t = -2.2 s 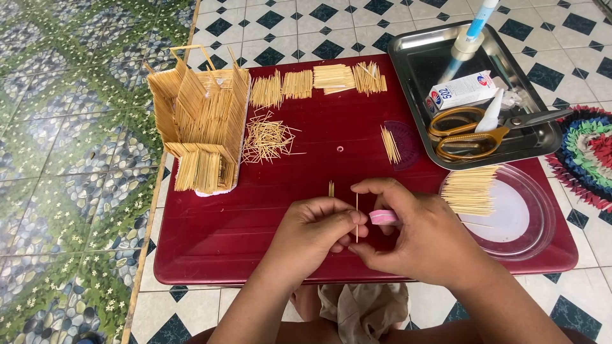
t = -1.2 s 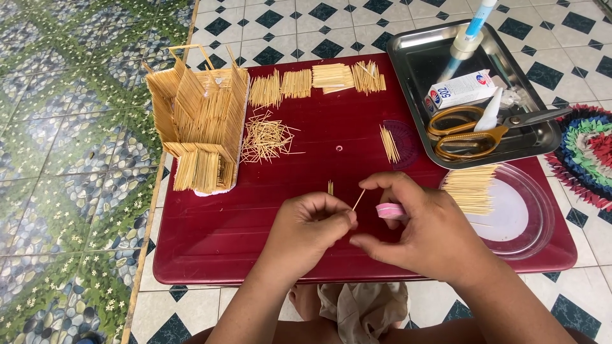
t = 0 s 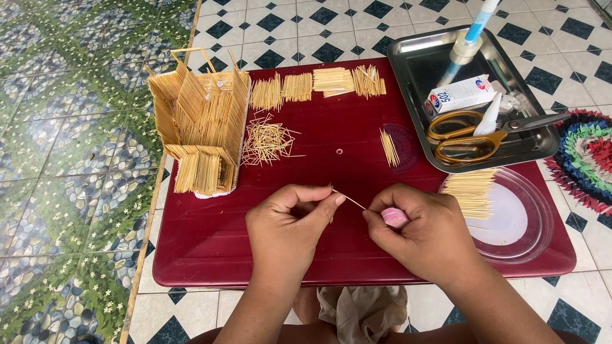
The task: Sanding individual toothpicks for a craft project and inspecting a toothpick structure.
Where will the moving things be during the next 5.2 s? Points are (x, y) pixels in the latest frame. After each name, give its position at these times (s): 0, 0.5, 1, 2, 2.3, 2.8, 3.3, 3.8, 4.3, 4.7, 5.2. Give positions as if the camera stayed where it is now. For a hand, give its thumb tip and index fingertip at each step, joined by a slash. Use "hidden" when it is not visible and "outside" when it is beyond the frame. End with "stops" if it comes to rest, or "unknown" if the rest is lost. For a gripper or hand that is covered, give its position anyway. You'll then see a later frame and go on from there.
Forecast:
pink nail file: (394, 217) (399, 211) (401, 207) (393, 214) (393, 212) (386, 214) (385, 213) (436, 179) (433, 181) (451, 173) (491, 187)
wooden toothpick: (351, 200) (354, 193) (355, 191) (351, 198) (355, 205) (353, 202) (302, 178) hidden hidden hidden hidden
left hand: (337, 200)/(331, 191) (338, 201)/(332, 193) (339, 202)/(334, 196) (337, 208)/(328, 182) (341, 204)/(336, 200) (345, 201)/(350, 210) (294, 181)/(301, 178) (260, 166)/(270, 159) (258, 171)/(255, 148) (253, 173)/(243, 144) (285, 182)/(290, 160)
right hand: (369, 218)/(377, 216) (373, 211)/(378, 210) (375, 207)/(381, 207) (376, 215)/(381, 212) (374, 218)/(378, 215) (362, 219)/(364, 220) (363, 217)/(361, 212) (411, 183)/(405, 178) (410, 186)/(403, 181) (429, 180)/(424, 172) (484, 209)/(498, 210)

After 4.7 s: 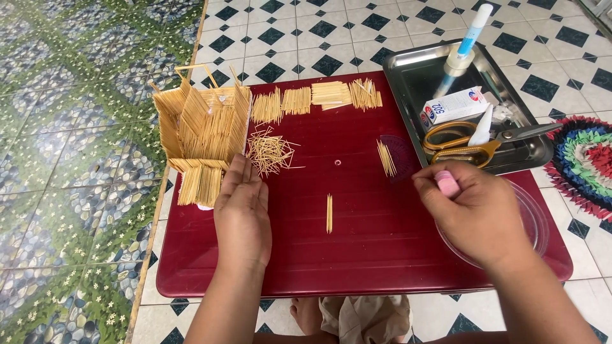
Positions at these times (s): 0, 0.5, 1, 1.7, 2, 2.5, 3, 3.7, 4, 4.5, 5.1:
pink nail file: (447, 183) (489, 196) (492, 196) (459, 188) (410, 206) (403, 210) (397, 215) (490, 186) (502, 184) (388, 231) (383, 211)
wooden toothpick: hidden hidden hidden (427, 186) (368, 204) (356, 214) (354, 215) (327, 213) (322, 202) (337, 214) (338, 211)
left hand: (253, 186)/(243, 157) (284, 194)/(289, 172) (290, 198)/(299, 179) (301, 199)/(316, 184) (355, 220)/(356, 206) (358, 223)/(364, 226) (359, 227)/(362, 231) (327, 220)/(325, 217) (324, 208)/(328, 203) (336, 216)/(341, 213) (338, 214)/(345, 214)
right hand: (426, 190)/(421, 183) (482, 218)/(496, 219) (486, 199)/(498, 209) (450, 199)/(460, 202) (391, 220)/(382, 227) (383, 226)/(376, 232) (376, 231)/(372, 237) (485, 201)/(501, 210) (500, 201)/(514, 213) (368, 242)/(365, 196) (387, 230)/(373, 220)

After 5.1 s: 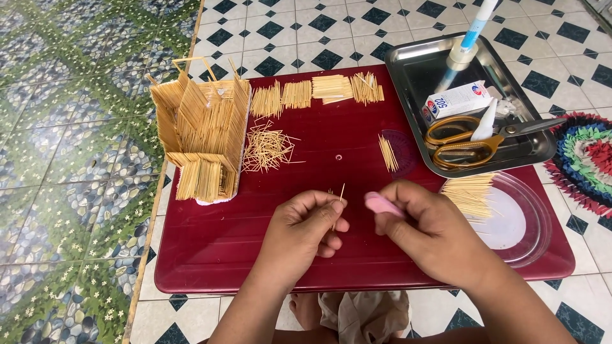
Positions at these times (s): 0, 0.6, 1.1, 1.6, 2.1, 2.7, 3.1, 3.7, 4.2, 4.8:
pink nail file: (383, 205) (369, 216) (370, 208) (379, 195) (392, 182) (364, 213) (370, 215) (369, 211) (374, 201) (401, 174)
wooden toothpick: (338, 205) (357, 208) (351, 208) (351, 212) (350, 216) (342, 211) (354, 214) (353, 211) (350, 219) (354, 214)
left hand: (338, 208)/(345, 208) (349, 224)/(352, 215) (341, 216)/(352, 219) (349, 225)/(352, 222) (348, 227)/(349, 224) (342, 211)/(349, 213) (354, 228)/(357, 221) (347, 221)/(357, 221) (346, 218)/(360, 225) (351, 222)/(359, 225)
right hand: (387, 224)/(374, 214) (376, 227)/(370, 235) (372, 222)/(370, 229) (378, 206)/(378, 217) (391, 193)/(388, 202) (368, 222)/(357, 230) (371, 222)/(367, 231) (371, 220)/(368, 229) (374, 209)/(372, 220) (398, 187)/(390, 187)

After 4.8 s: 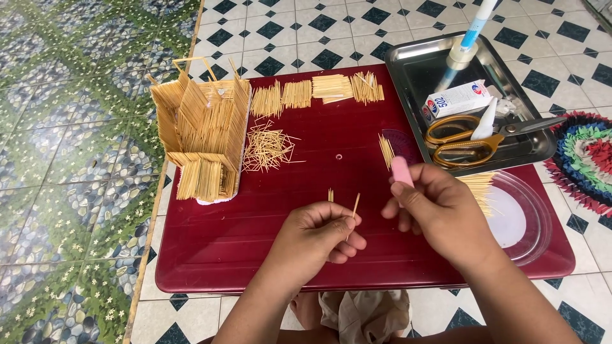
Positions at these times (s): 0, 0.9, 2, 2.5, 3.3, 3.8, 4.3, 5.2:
pink nail file: (402, 174) (385, 221) (383, 223) (384, 223) (383, 224) (382, 224) (382, 223) (384, 213)
wooden toothpick: (354, 214) (354, 218) (356, 222) (353, 221) (355, 222) (355, 223) (352, 218) (327, 206)
left hand: (351, 222)/(360, 224) (354, 220)/(360, 224) (356, 222)/(358, 227) (355, 221)/(356, 226) (357, 224)/(358, 228) (354, 224)/(360, 225) (353, 224)/(356, 224) (314, 214)/(314, 203)
right hand: (398, 186)/(390, 187) (366, 256)/(359, 192) (362, 259)/(363, 196) (361, 262)/(362, 190) (360, 259)/(361, 195) (361, 260)/(363, 195) (359, 257)/(361, 191) (373, 229)/(369, 185)

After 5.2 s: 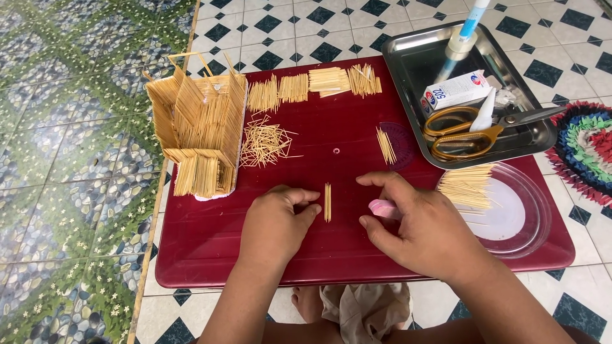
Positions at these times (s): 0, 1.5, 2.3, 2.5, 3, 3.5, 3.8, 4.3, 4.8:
pink nail file: (383, 208) (484, 179) (425, 183) (391, 202) (395, 209) (372, 240) (385, 218) (386, 203) (374, 197)
wooden toothpick: hidden hidden (384, 177) (358, 199) (376, 242) (361, 240) (370, 219) (350, 203) (350, 197)
left hand: (313, 211)/(313, 199) (315, 197)/(316, 185) (351, 208)/(353, 193) (356, 210)/(362, 206) (345, 210)/(348, 198) (329, 198)/(335, 190) (329, 194)/(336, 192) (347, 203)/(353, 204) (349, 212)/(352, 205)
right hand: (372, 225)/(368, 181) (478, 197)/(493, 192) (397, 201)/(391, 202) (369, 216)/(365, 222) (390, 229)/(381, 224) (379, 252)/(393, 250) (378, 230)/(387, 222) (370, 220)/(365, 209) (385, 204)/(369, 207)

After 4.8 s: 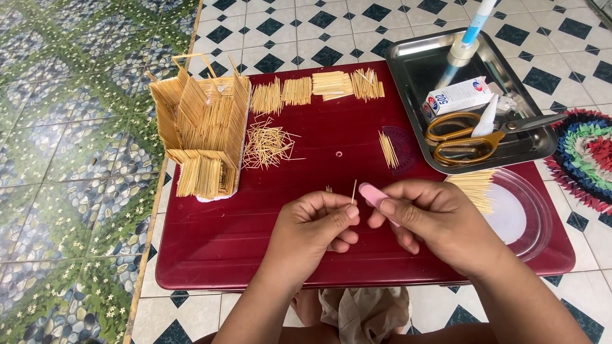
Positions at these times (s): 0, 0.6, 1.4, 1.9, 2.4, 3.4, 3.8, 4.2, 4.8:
pink nail file: (377, 198) (382, 182) (376, 212) (375, 205) (385, 197) (372, 213) (378, 211) (382, 199) (411, 196)
wooden toothpick: (353, 198) (362, 211) (358, 211) (360, 210) (361, 215) (359, 220) (359, 219) (354, 219) (354, 216)
left hand: (352, 213)/(354, 206) (361, 225)/(362, 224) (350, 214)/(362, 223) (357, 222)/(358, 222) (354, 220)/(353, 219) (360, 227)/(360, 233) (358, 222)/(365, 227) (348, 222)/(363, 226) (355, 219)/(360, 223)
right hand: (387, 205)/(372, 207) (391, 188)/(384, 207) (377, 216)/(371, 227) (378, 209)/(372, 221) (387, 202)/(371, 206) (374, 219)/(366, 228) (378, 216)/(371, 224) (384, 199)/(383, 222) (400, 217)/(391, 188)

